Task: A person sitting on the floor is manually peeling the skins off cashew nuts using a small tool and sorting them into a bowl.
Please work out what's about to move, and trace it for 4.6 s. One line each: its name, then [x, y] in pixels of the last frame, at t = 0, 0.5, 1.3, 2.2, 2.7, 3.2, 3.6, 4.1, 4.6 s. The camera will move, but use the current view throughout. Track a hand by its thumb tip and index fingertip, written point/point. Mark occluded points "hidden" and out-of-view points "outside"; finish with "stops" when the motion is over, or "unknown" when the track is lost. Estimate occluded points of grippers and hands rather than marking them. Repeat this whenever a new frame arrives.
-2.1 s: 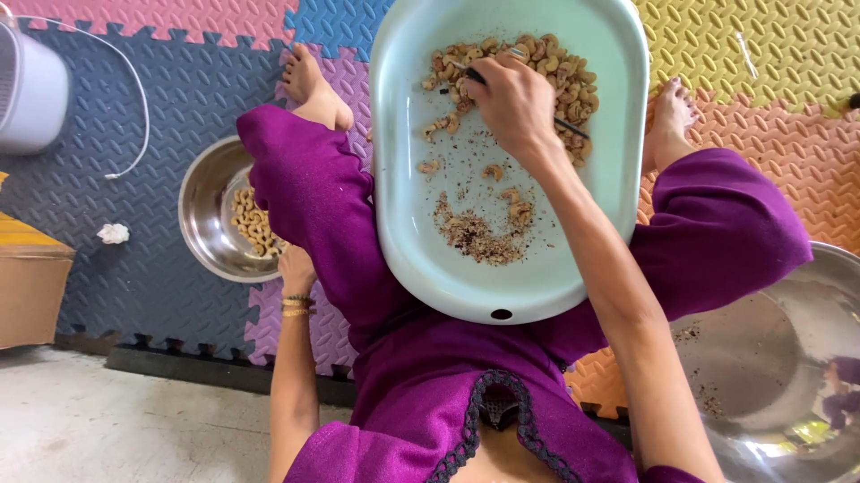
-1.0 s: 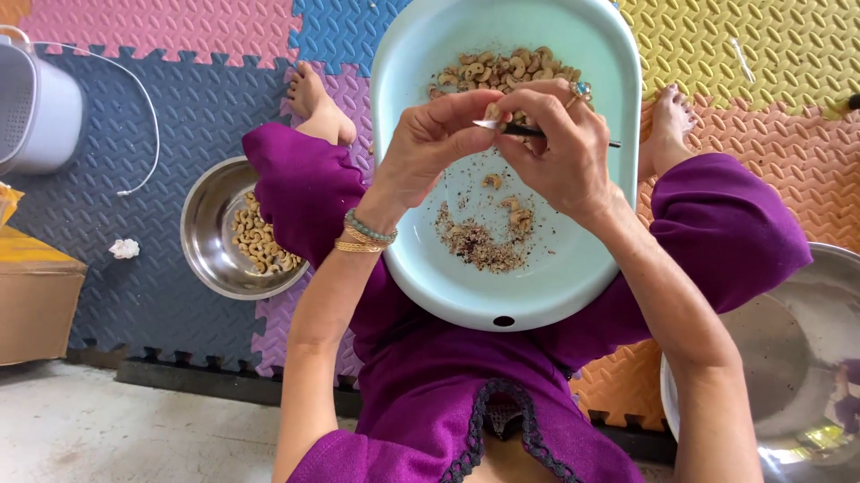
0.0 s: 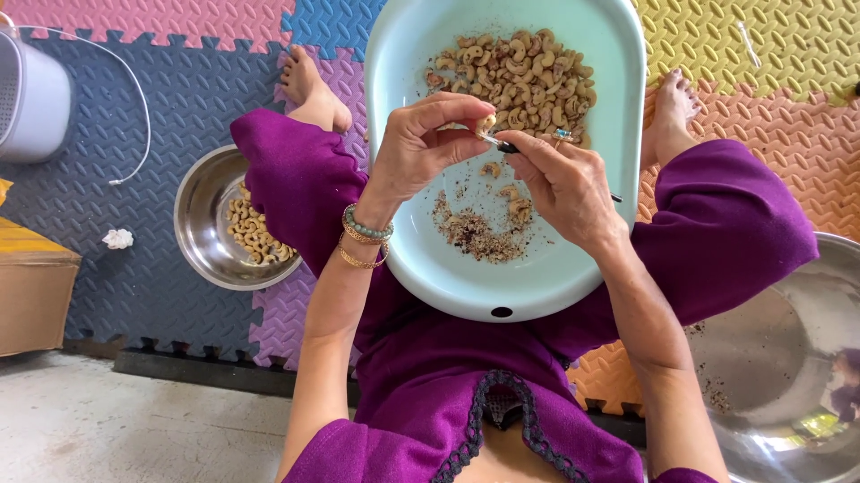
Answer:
small black-handled peeling knife: [535, 160] [544, 157] [544, 149] [540, 152] [540, 143] [538, 150] [541, 149] [545, 135] [532, 155]
right hand: [513, 157]/[501, 133] [518, 148]/[507, 123] [526, 140]/[512, 125] [521, 141]/[510, 133] [521, 138]/[518, 128] [507, 146]/[511, 128] [508, 147]/[511, 130] [525, 124]/[531, 110] [493, 146]/[505, 133]

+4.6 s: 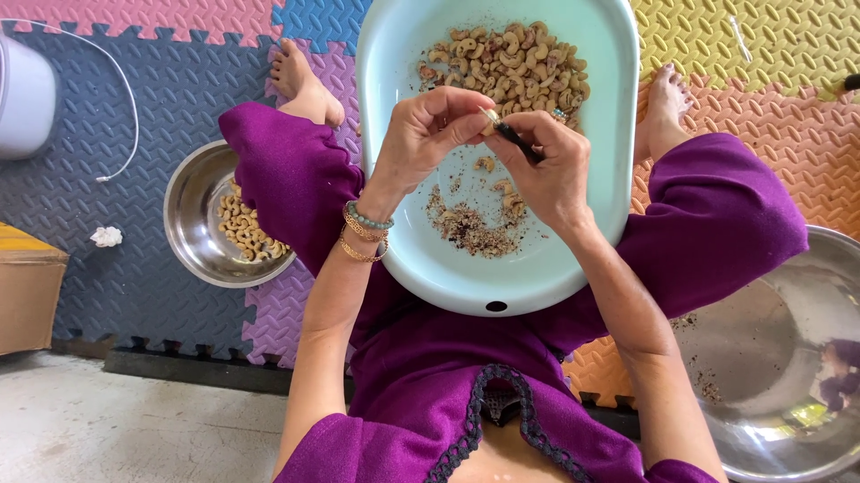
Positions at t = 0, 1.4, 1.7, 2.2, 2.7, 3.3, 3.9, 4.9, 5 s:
small black-handled peeling knife: [528, 152] [544, 142] [547, 137] [539, 140] [543, 143] [559, 114] [597, 96] [582, 107] [585, 113]
cashew nut: [489, 118] [478, 114] [476, 116] [480, 107] [481, 110] [482, 119] [201, 175] hidden hidden
left hand: [484, 129]/[490, 106] [479, 139]/[482, 101] [476, 140]/[481, 102] [474, 132]/[479, 93] [473, 135]/[475, 104] [468, 126]/[481, 98] [218, 188]/[182, 172] [444, 96]/[440, 82] [442, 96]/[438, 68]
right hand: [490, 143]/[502, 129] [510, 129]/[510, 114] [512, 127]/[517, 109] [510, 130]/[513, 112] [509, 126]/[514, 113] [543, 110]/[542, 91] [590, 100]/[589, 86] [558, 107]/[562, 91] [555, 109]/[564, 92]

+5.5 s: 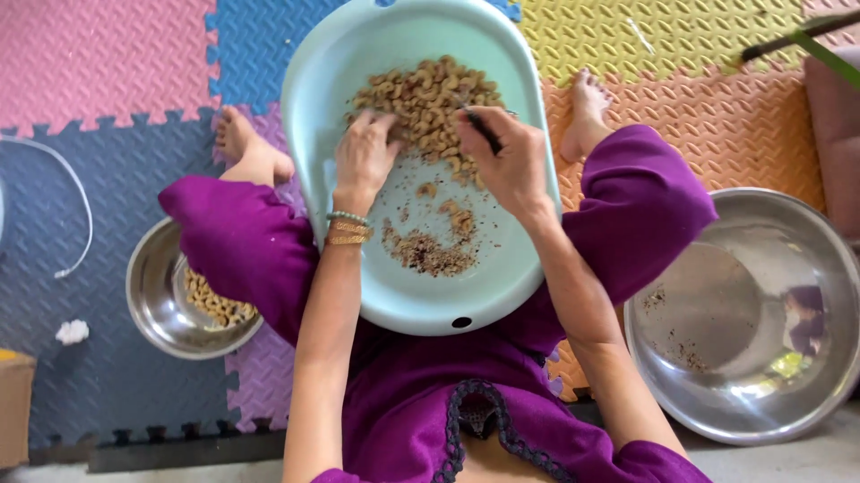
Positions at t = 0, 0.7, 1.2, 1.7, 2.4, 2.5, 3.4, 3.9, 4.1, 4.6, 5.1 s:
small black-handled peeling knife: [485, 131] [491, 122] [493, 119] [472, 122] [465, 135] [462, 146] [456, 152] stops
left hand: [397, 144]/[395, 122] [373, 119]/[377, 107] [391, 128]/[396, 114] [405, 119]/[409, 103] [403, 133]/[399, 112] [399, 135]/[395, 112] [402, 137]/[396, 118] [397, 133]/[393, 116] [395, 132]/[393, 116] [396, 133]/[395, 113] [389, 132]/[391, 113]
right hand: [461, 126]/[458, 114] [464, 120]/[465, 101] [468, 117]/[473, 103] [448, 117]/[451, 103] [452, 130]/[438, 119] [444, 140]/[433, 125] [432, 144]/[426, 133] [429, 139]/[421, 125] [429, 136]/[419, 121] [432, 139]/[420, 127] [431, 141]/[422, 131]

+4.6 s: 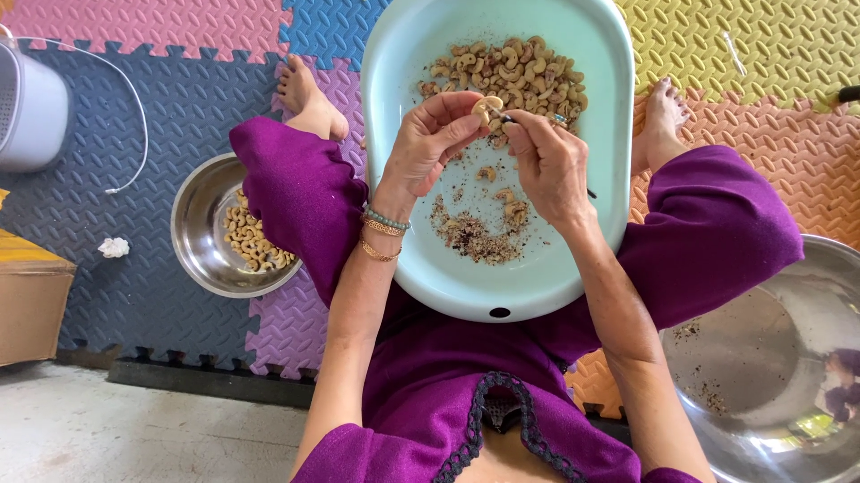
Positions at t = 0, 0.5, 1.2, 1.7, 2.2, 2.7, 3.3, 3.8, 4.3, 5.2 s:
left hand: [475, 115]/[477, 94] [468, 113]/[473, 94] [466, 117]/[475, 99] [474, 125]/[476, 102] [474, 122]/[475, 98] [474, 120]/[475, 99] [474, 122]/[481, 105] [480, 126]/[494, 108] stops
right hand: [514, 129]/[503, 114] [512, 130]/[503, 118] [513, 131]/[501, 134] [510, 131]/[499, 143] [511, 131]/[500, 131] [506, 131]/[500, 118] [505, 130]/[514, 99] [505, 123]/[508, 101] [509, 137]/[502, 126] [512, 128]/[512, 112]

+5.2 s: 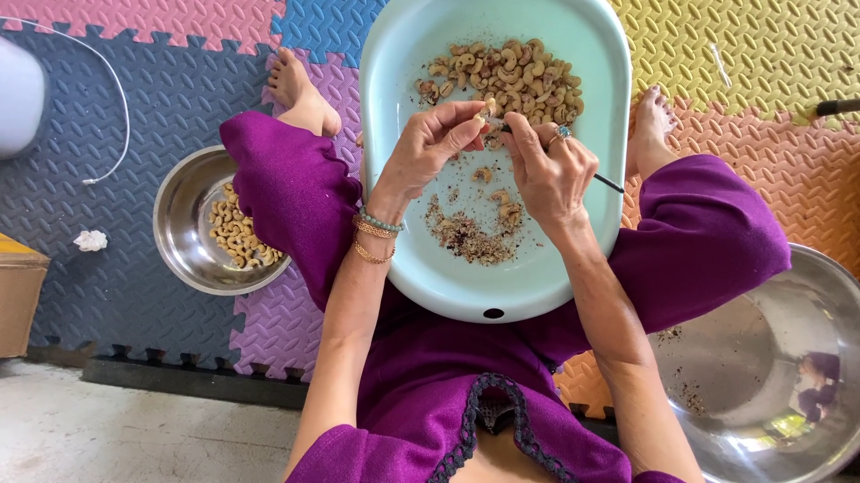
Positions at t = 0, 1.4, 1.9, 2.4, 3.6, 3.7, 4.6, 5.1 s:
small black-handled peeling knife: [543, 149] [523, 148] [522, 147] [522, 148] [540, 139] [535, 144] [524, 139] [526, 132]
left hand: [477, 124]/[488, 105] [466, 125]/[476, 92] [469, 123]/[480, 91] [472, 125]/[474, 91] [463, 126]/[475, 103] [461, 123]/[473, 99] [473, 136]/[479, 113] [472, 145]/[474, 100]
right hand: [510, 130]/[511, 113] [500, 136]/[499, 120] [495, 135]/[495, 121] [497, 136]/[495, 124] [503, 129]/[505, 114] [503, 137]/[511, 118] [495, 138]/[498, 112] [513, 132]/[505, 110]

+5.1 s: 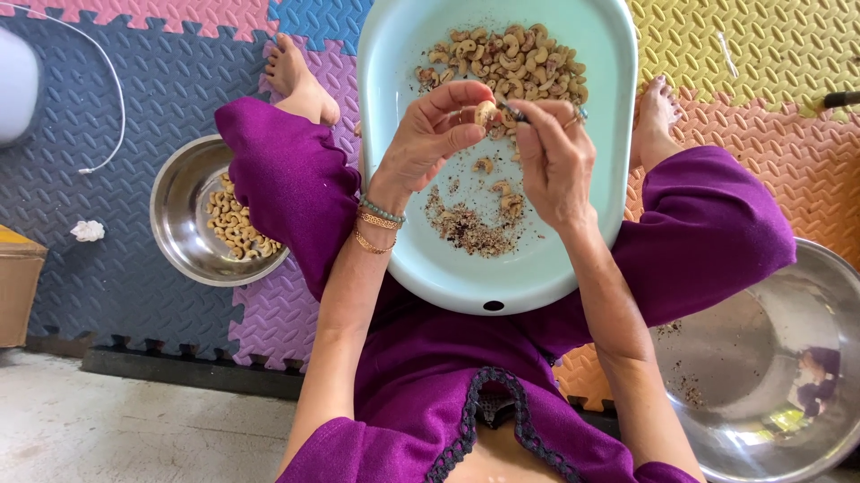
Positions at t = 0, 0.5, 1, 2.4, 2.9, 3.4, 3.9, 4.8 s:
small black-handled peeling knife: [533, 125] [525, 145] [526, 147] [535, 144] [534, 144] [535, 143] [539, 142] [530, 132]
right hand: [520, 124]/[512, 101] [501, 133]/[501, 114] [500, 133]/[500, 113] [504, 130]/[505, 113] [504, 131]/[505, 114] [506, 125]/[509, 111] [509, 122]/[512, 109] [504, 132]/[507, 108]

